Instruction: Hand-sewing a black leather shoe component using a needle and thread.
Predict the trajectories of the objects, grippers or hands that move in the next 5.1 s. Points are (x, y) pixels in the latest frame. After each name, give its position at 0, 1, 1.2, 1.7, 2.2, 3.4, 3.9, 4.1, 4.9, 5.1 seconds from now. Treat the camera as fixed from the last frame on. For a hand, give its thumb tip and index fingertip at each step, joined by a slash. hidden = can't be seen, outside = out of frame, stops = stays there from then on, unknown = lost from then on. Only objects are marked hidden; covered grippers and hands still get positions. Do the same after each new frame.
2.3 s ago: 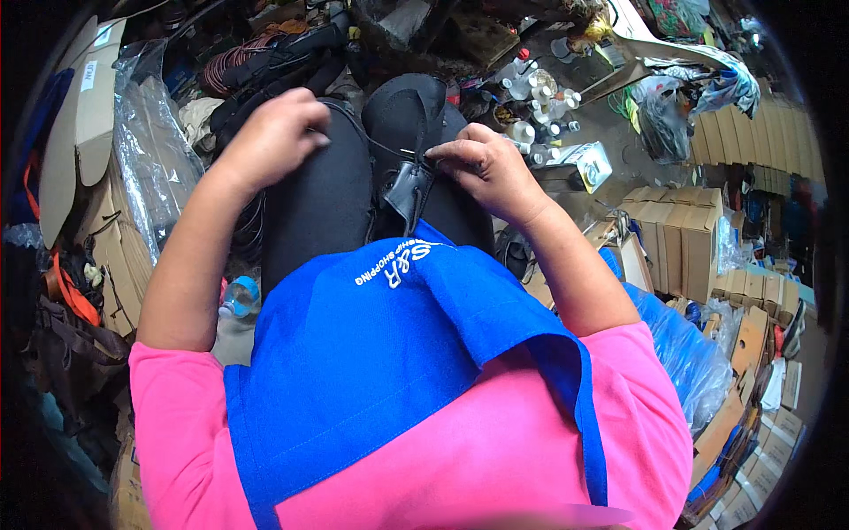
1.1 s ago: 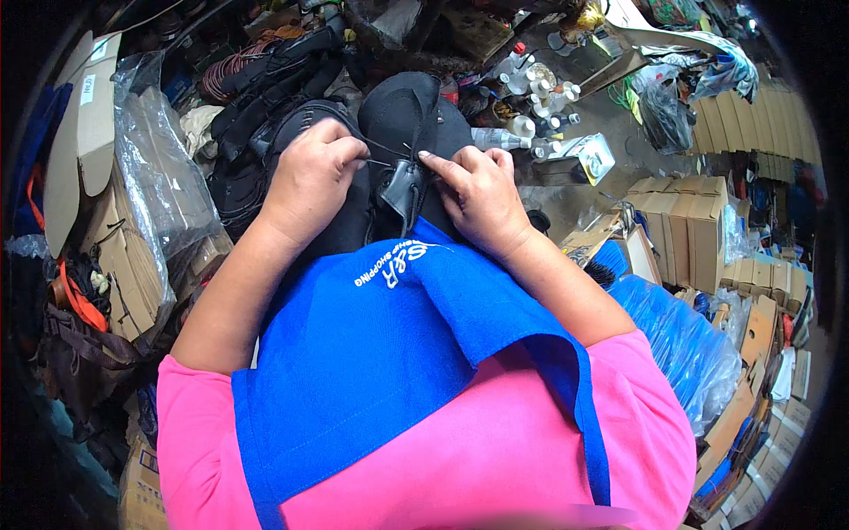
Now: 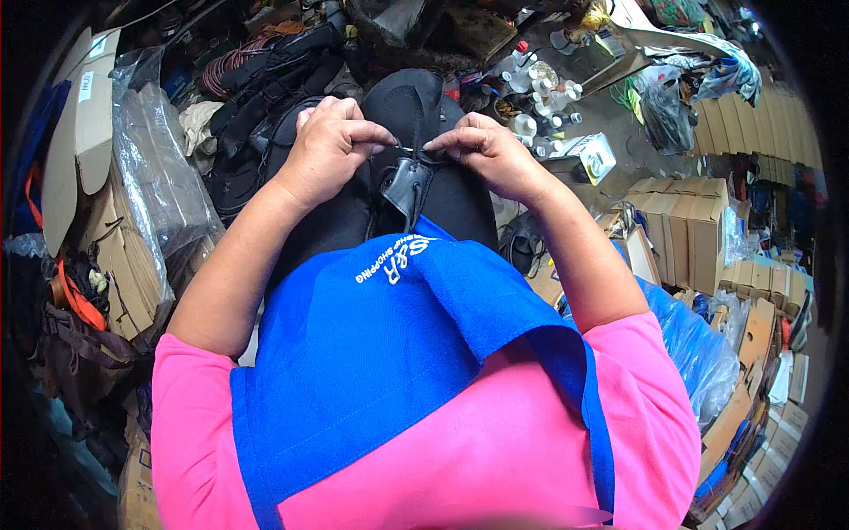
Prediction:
black leather shoe piece: (409, 180) (405, 180) (405, 180) (404, 183) (406, 181) (395, 177) (377, 177) (391, 175) (396, 179) (395, 172)
black sewing thread: (401, 148) (394, 150) (401, 152) (410, 154) (432, 160) (401, 150) (404, 148) (371, 145) (370, 144) (377, 142)
metal sewing needle: (410, 150) (401, 146) (399, 147) (402, 147) (405, 147) hidden (252, 169) (132, 181) hidden hidden
metal sewing needle: (397, 146) (421, 151) (424, 150) (415, 150) (440, 151) hidden hidden (569, 116) (677, 206) (659, 197)
left hand: (372, 150)/(387, 142) (374, 157)/(386, 138) (381, 156)/(387, 137) (393, 151)/(391, 139) (388, 146)/(392, 139) (374, 149)/(379, 144) (223, 183)/(237, 166) (124, 188)/(129, 189) unknown
right hand: (455, 158)/(429, 149) (445, 168)/(427, 146) (435, 166)/(425, 145) (425, 154)/(430, 149) (452, 177)/(458, 169) (440, 152)/(434, 143) (545, 150)/(537, 142) (585, 118)/(579, 118) (667, 207)/(669, 199) (555, 177)/(553, 149)

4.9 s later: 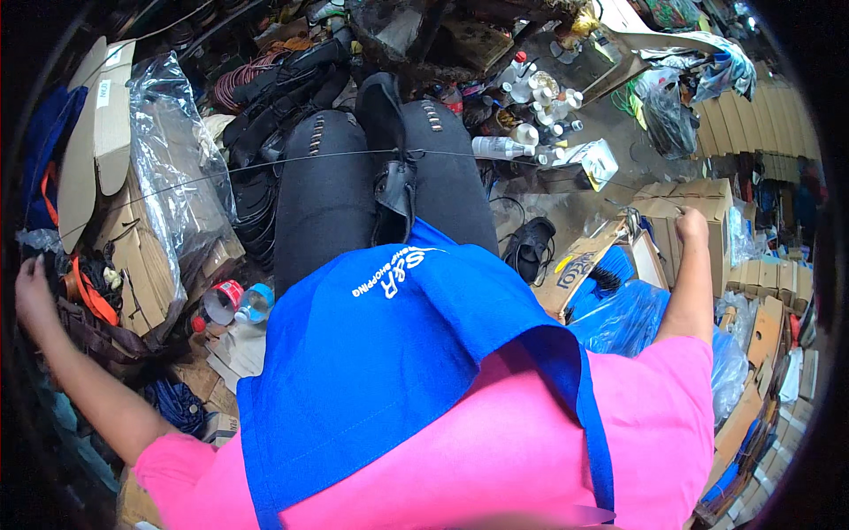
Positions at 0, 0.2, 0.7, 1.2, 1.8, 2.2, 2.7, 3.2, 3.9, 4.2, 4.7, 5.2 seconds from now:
black leather shoe piece: (395, 183) (398, 180) (390, 180) (401, 180) (401, 182) (402, 179) (397, 180) (397, 180) (401, 179) (402, 178) (418, 197) (409, 196)
black sewing thread: (371, 151) (382, 152) (376, 154) (433, 161) (416, 158) (404, 157) (388, 156) (373, 155) (389, 145) (432, 147) (432, 147) hidden
metal sewing needle: (679, 209) (660, 201) (581, 172) (426, 142) (418, 154) hidden hidden hidden hidden hidden hidden hidden
left hand: (33, 257)/(24, 255) (221, 172)/(234, 137) (298, 163)/(295, 167) (398, 144)/(403, 112) (400, 153)/(411, 141) (396, 159)/(417, 148) (387, 148)/(398, 131) (320, 174)/(321, 158) (277, 91)/(291, 119) (376, 195)/(349, 148) (399, 234)/(405, 181) (423, 149)/(430, 114)
right hand: (669, 211)/(671, 203) (555, 183)/(552, 156) (468, 161)/(478, 167) (443, 141)/(437, 133) (437, 163)/(427, 153) (438, 168)/(425, 158) (415, 154)/(417, 147) (437, 156)/(455, 147) (509, 122)/(498, 142) (468, 123)/(470, 77) (438, 139)/(462, 146) (426, 180)/(443, 166)

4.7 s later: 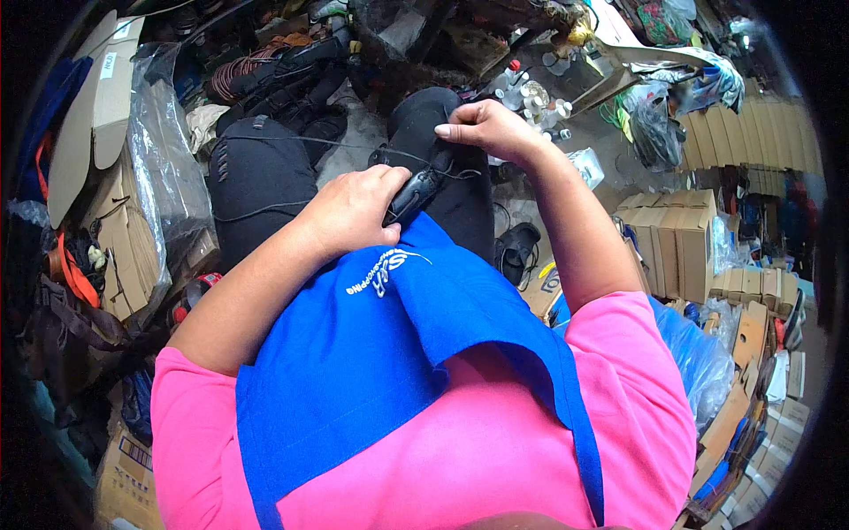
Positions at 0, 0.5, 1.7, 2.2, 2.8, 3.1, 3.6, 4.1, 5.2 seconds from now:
black sewing thread: (352, 146) hidden (426, 166) (423, 167) (422, 166) (391, 155) (389, 151) (386, 142) (384, 123)
metal sewing needle: hidden hidden (429, 161) (422, 160) (421, 160) stops
left hand: (393, 227)/(402, 175) (421, 144)/(429, 110) (407, 143)/(424, 140) (408, 147)/(426, 140) (403, 156)/(426, 139) (356, 157)/(373, 115) (356, 136)/(352, 127) (314, 157)/(337, 137) (373, 159)/(389, 153)
right hand: (436, 136)/(457, 145) (423, 174)/(439, 162) (452, 176)/(442, 164) (443, 174)/(431, 163) (441, 173)/(427, 160) (447, 178)/(428, 162) (447, 185)/(426, 166) (448, 186)/(426, 164) (444, 167)/(424, 157)

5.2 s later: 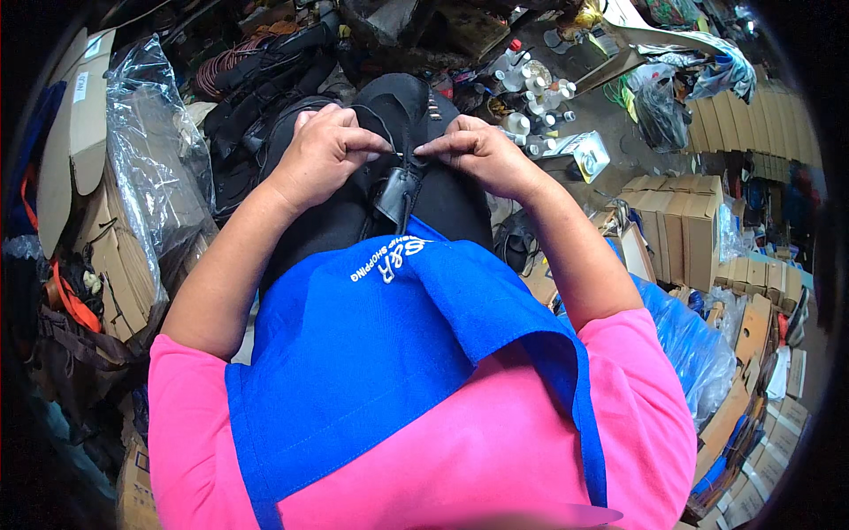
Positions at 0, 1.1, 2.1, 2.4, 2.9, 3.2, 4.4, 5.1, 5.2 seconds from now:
black sewing thread: (375, 117) (376, 105) (384, 123) (384, 117) (363, 155) (364, 158) (373, 154) (430, 156) (429, 155)
metal sewing needle: (394, 152) (409, 154) (438, 157) (423, 151) hidden hidden hidden (419, 143) (421, 147)
metal sewing needle: (410, 154) (395, 151) hidden hidden hidden (233, 114) hidden hidden hidden
left hand: (366, 156)/(382, 149) (386, 160)/(387, 146) (375, 161)/(380, 154) (368, 153)/(373, 145) (237, 175)/(248, 165) (179, 116)/(195, 109) (337, 158)/(319, 159) (392, 144)/(406, 108) (391, 150)/(394, 127)
right hand: (442, 161)/(420, 152) (422, 163)/(417, 151) (477, 136)/(482, 125) (445, 156)/(447, 146) (495, 152)/(491, 147) (522, 61)/(495, 60) (431, 160)/(450, 165) (442, 141)/(434, 134) (440, 146)/(434, 138)

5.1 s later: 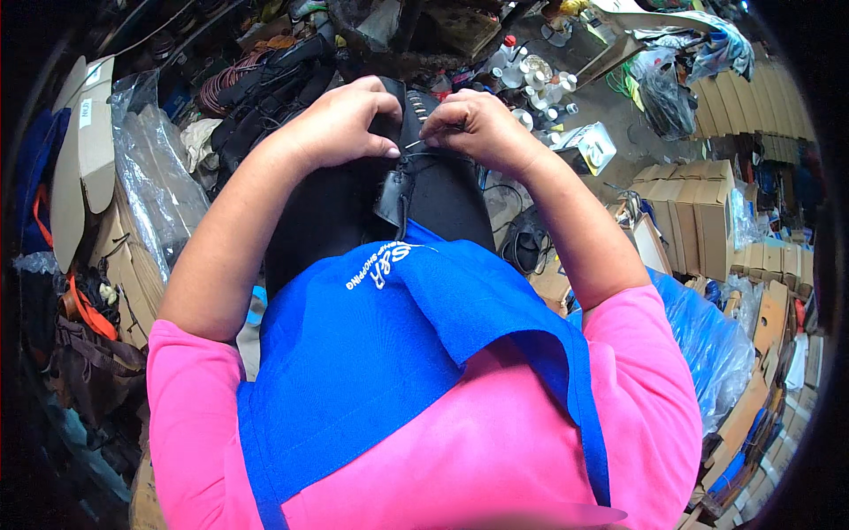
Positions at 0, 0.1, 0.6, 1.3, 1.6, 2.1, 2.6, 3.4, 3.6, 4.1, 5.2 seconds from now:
black sewing thread: (424, 156) (424, 156) (406, 160) (411, 156) (413, 154) (364, 145) (369, 151) (306, 151) (426, 164) (420, 163) (414, 157)
left hand: (387, 148)/(397, 111) (387, 153)/(388, 130) (390, 162)/(403, 147) (381, 148)/(396, 131) (372, 148)/(370, 109) (274, 107)/(287, 117) (259, 98)/(269, 122) (412, 142)/(404, 99) (412, 139)/(404, 96) (397, 129)/(399, 105) (390, 143)/(409, 123)
right hand: (436, 141)/(428, 135) (434, 146)/(428, 138) (429, 167)/(419, 156) (417, 157)/(416, 154) (417, 132)/(416, 134) (486, 81)/(458, 89) (499, 105)/(496, 133) (429, 170)/(438, 163) (453, 185)/(479, 181) (449, 156)/(434, 144) (440, 150)/(420, 140)

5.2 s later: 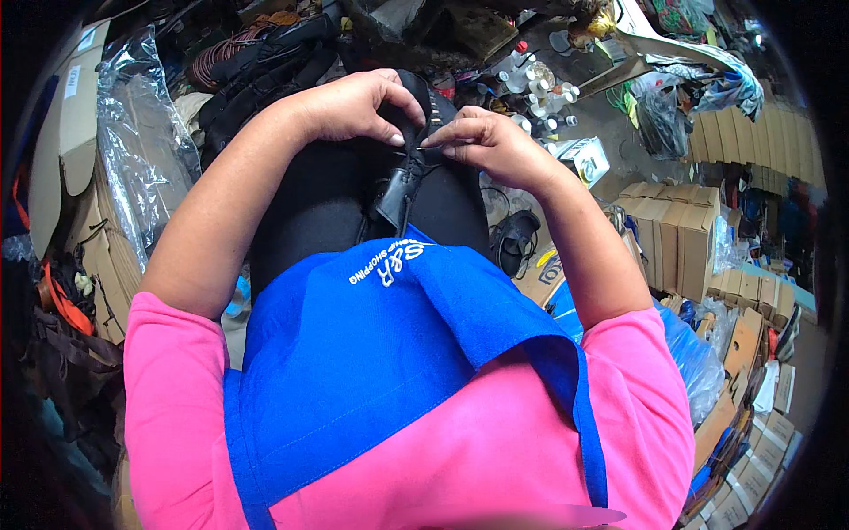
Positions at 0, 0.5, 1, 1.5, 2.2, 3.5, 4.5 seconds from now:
black sewing thread: (419, 160) (383, 150) (377, 148) (375, 145) (417, 161) (406, 153) (442, 124)
metal sewing needle: (421, 147) (411, 150) (404, 148) (406, 145) (408, 146) (396, 148) (395, 144)
metal sewing needle: hidden hidden (361, 169) (366, 168) (395, 149) (413, 146) (441, 143)
left hand: (395, 142)/(417, 123) (339, 106)/(374, 84) (328, 173)/(351, 161) (334, 177)/(351, 165) (364, 153)/(381, 145) (390, 159)/(382, 146) (376, 151)/(381, 146)
right hand: (446, 156)/(427, 143) (434, 165)/(424, 151) (447, 179)/(421, 155) (447, 188)/(420, 155) (446, 150)/(421, 144) (416, 156)/(416, 149) (474, 106)/(480, 99)

